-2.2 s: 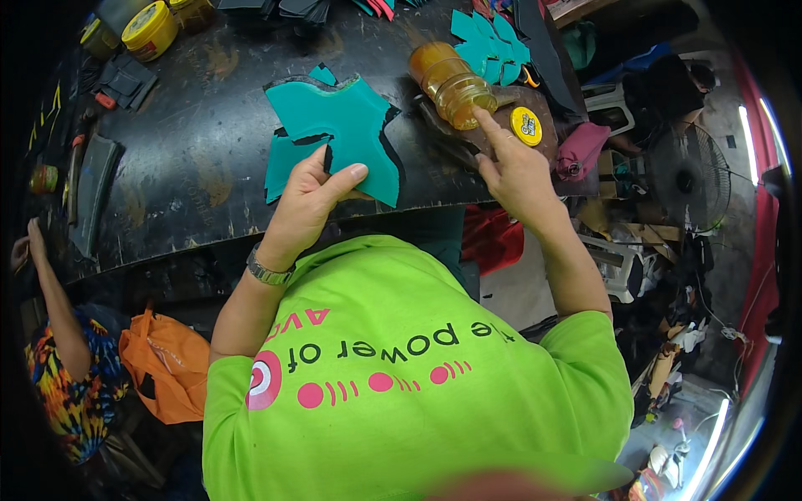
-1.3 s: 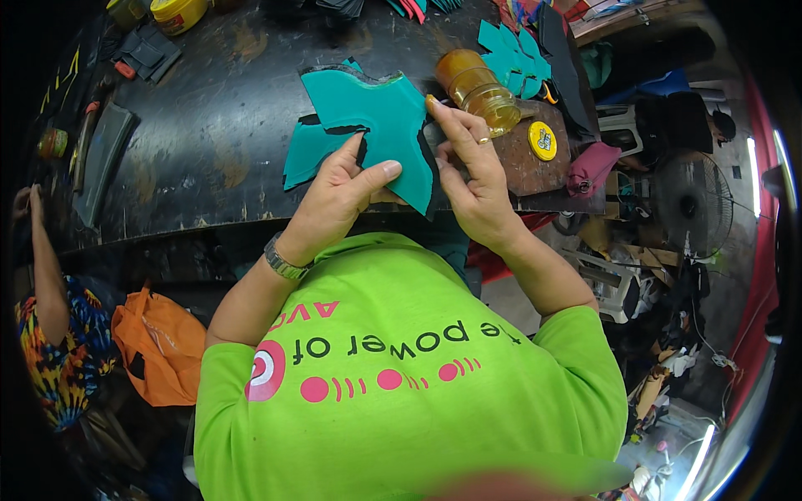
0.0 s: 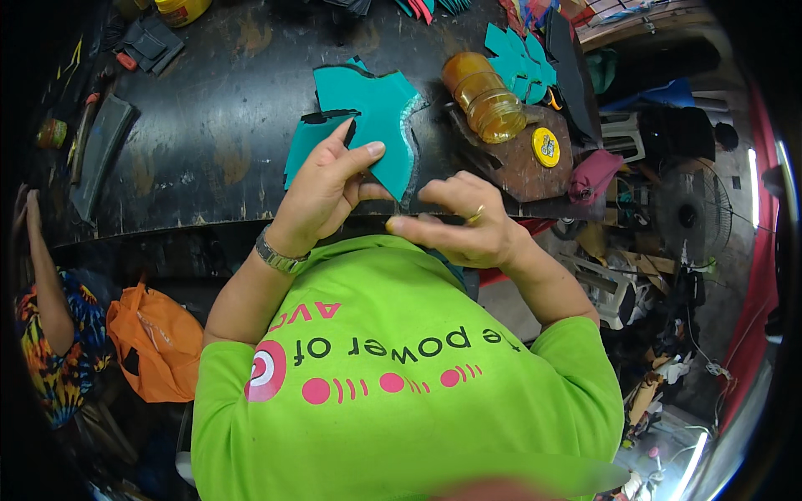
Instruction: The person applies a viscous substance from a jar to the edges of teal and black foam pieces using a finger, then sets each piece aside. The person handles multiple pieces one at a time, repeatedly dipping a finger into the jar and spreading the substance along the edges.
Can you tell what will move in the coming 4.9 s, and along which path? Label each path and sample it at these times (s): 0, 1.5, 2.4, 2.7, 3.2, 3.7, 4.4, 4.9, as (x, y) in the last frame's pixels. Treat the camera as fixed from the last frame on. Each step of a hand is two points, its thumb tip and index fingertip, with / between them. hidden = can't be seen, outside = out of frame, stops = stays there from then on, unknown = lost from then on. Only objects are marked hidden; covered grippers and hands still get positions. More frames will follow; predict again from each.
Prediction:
teal and black foam piece: (375, 115) (519, 23) (483, 43) stops
teal and black foam piece: (309, 140) (309, 140) (309, 140) (309, 140) (309, 140) (365, 117) (385, 144) (389, 151)
left hand: (377, 142)/(384, 117) (336, 139)/(326, 104) (348, 149)/(332, 102) (340, 152)/(340, 95) (355, 131)/(346, 77) (363, 120)/(359, 75) (383, 118)/(391, 86) (387, 128)/(401, 91)
right hand: (428, 221)/(398, 218) (546, 27)/(568, 7) (517, 45)/(524, 25) (534, 183)/(517, 146) (487, 195)/(495, 139) (488, 167)/(508, 101) (441, 116)/(419, 68) (439, 128)/(418, 79)

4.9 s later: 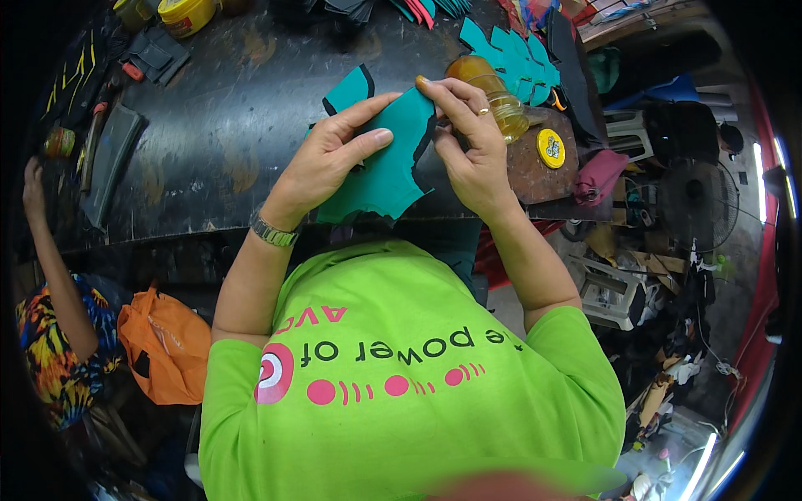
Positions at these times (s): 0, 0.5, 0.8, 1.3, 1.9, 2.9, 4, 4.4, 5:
teal and black foam piece: (390, 158) (381, 157) (375, 167) (369, 146) (396, 144) (401, 133) (391, 136) (388, 133) (394, 123)
left hand: (390, 135)/(403, 98) (374, 120)/(391, 90) (371, 124)/(390, 97) (361, 119)/(384, 98) (392, 184)/(402, 159) (405, 163)/(410, 136) (390, 147)/(405, 130) (389, 150)/(399, 133) (389, 156)/(398, 129)
right hand: (441, 133)/(418, 85) (434, 157)/(413, 120) (422, 176)/(393, 150) (423, 180)/(392, 178) (443, 162)/(479, 86) (514, 179)/(497, 139) (448, 197)/(421, 174) (443, 209)/(407, 217) (467, 165)/(454, 131)

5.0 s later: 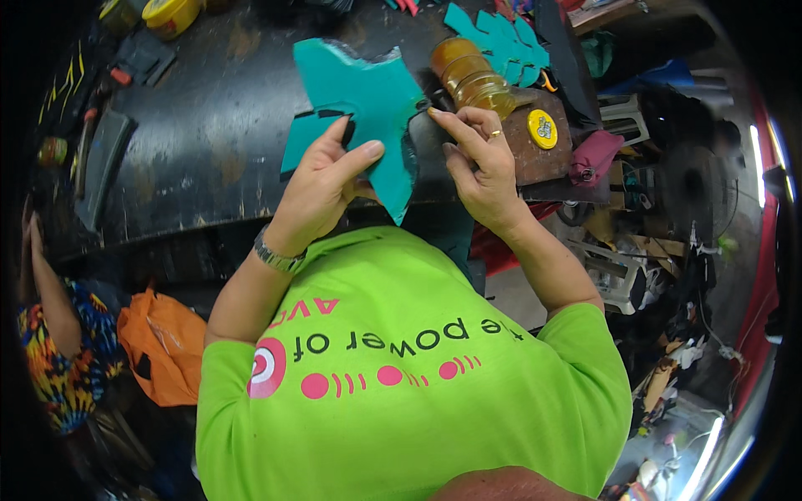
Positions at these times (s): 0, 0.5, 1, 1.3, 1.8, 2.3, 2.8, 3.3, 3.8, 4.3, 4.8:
teal and black foam piece: (375, 105) outside outside (444, 23) stops
teal and black foam piece: (305, 138) (305, 138) (305, 138) (305, 138) (305, 138) (305, 138) (337, 100) (353, 107) (374, 138) (353, 170) (340, 163)
left hand: (373, 139)/(383, 113) outside (417, 22)/(410, 6) (429, 38)/(422, 24) (418, 47)/(407, 32) (322, 156)/(309, 108) (331, 144)/(317, 90) (346, 147)/(341, 107) (371, 153)/(378, 117) (356, 151)/(361, 101) (337, 142)/(346, 91)
right hand: (455, 147)/(439, 112) (502, 133)/(531, 101) (451, 120)/(497, 64) (462, 125)/(509, 68) (458, 131)/(507, 70) (451, 140)/(502, 64) (502, 153)/(493, 118) (505, 155)/(494, 119) (404, 165)/(433, 75) (406, 124)/(381, 79) (403, 159)/(372, 118)

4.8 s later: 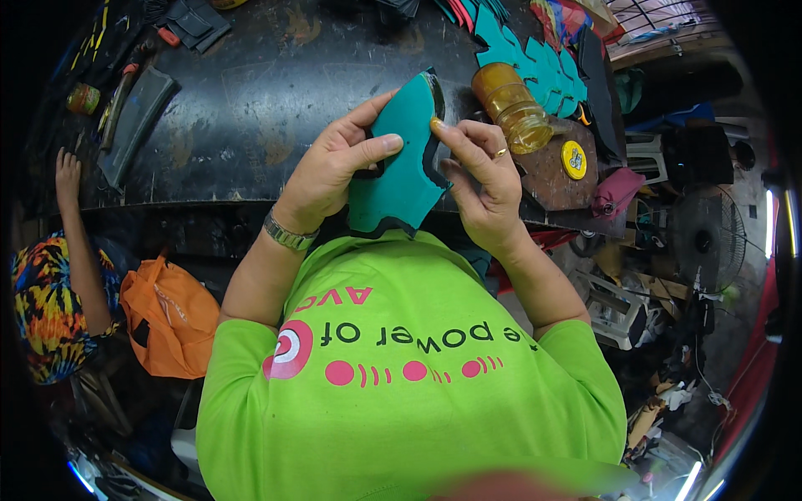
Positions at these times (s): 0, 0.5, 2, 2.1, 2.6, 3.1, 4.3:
teal and black foam piece: (400, 163) (400, 167) (417, 123) (419, 123) (427, 128) (423, 130) (422, 114)
left hand: (395, 142)/(407, 94) (394, 140)/(419, 105) (414, 155)/(421, 141) (417, 153)/(423, 140) (428, 163)/(436, 142) (426, 163)/(437, 139) (411, 144)/(418, 122)
right hand: (451, 169)/(434, 125) (440, 192)/(417, 169) (527, 185)/(522, 142) (531, 186)/(524, 148) (479, 172)/(478, 116) (462, 185)/(452, 124) (476, 166)/(463, 132)

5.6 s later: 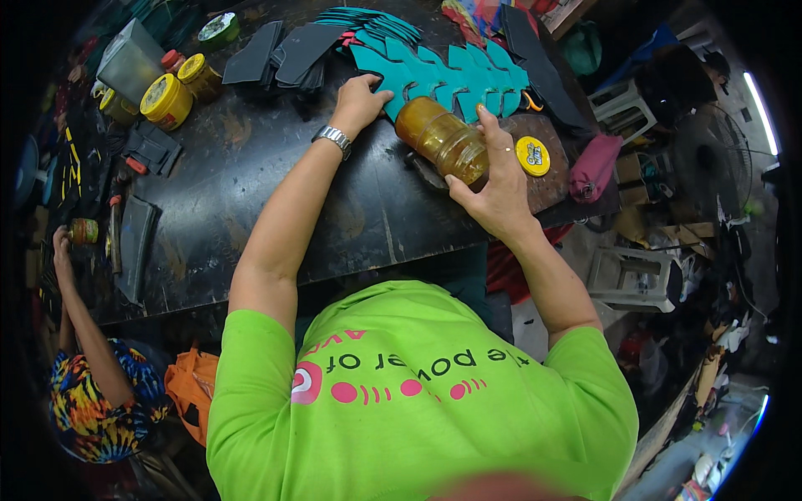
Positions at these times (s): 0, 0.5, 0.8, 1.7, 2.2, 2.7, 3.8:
left hand: (392, 94)/(377, 82) (399, 96)/(383, 83) (368, 120)/(366, 105) (372, 169)/(375, 153) (254, 106)/(256, 98) (237, 96)/(231, 88) (251, 81)/(243, 77)
right hand: (456, 177)/(482, 107) (456, 179)/(483, 108) (451, 182)/(482, 110) (511, 115)/(532, 94) (512, 121)/(537, 99) (266, 79)/(242, 28) (264, 50)/(251, 36)

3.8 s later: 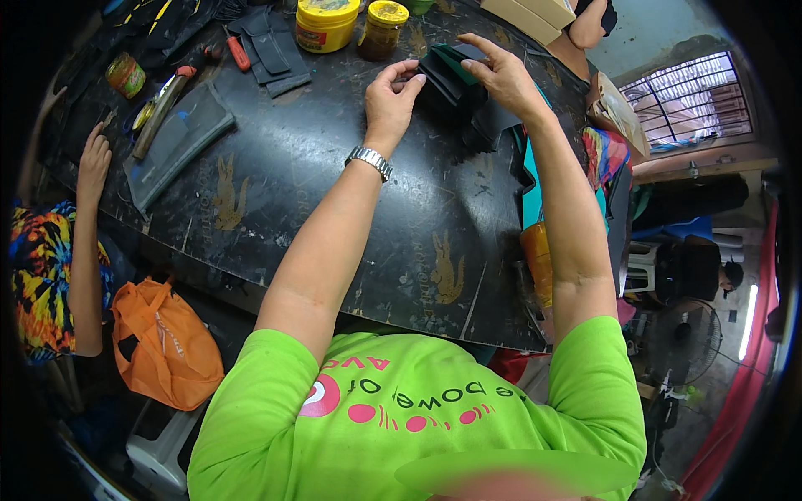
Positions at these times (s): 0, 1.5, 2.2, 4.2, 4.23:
stack of black and teal foam pieces: (452, 69) (447, 64) (447, 61) (555, 69) (558, 74)
left hand: (424, 77)/(416, 64) (431, 70)/(418, 58) (428, 79)/(424, 58) (428, 77)/(435, 64) (428, 74)/(433, 65)
right hand: (462, 64)/(459, 38) (439, 89)/(439, 34) (459, 72)/(445, 29) (575, 86)/(611, 35) (579, 91)/(617, 43)

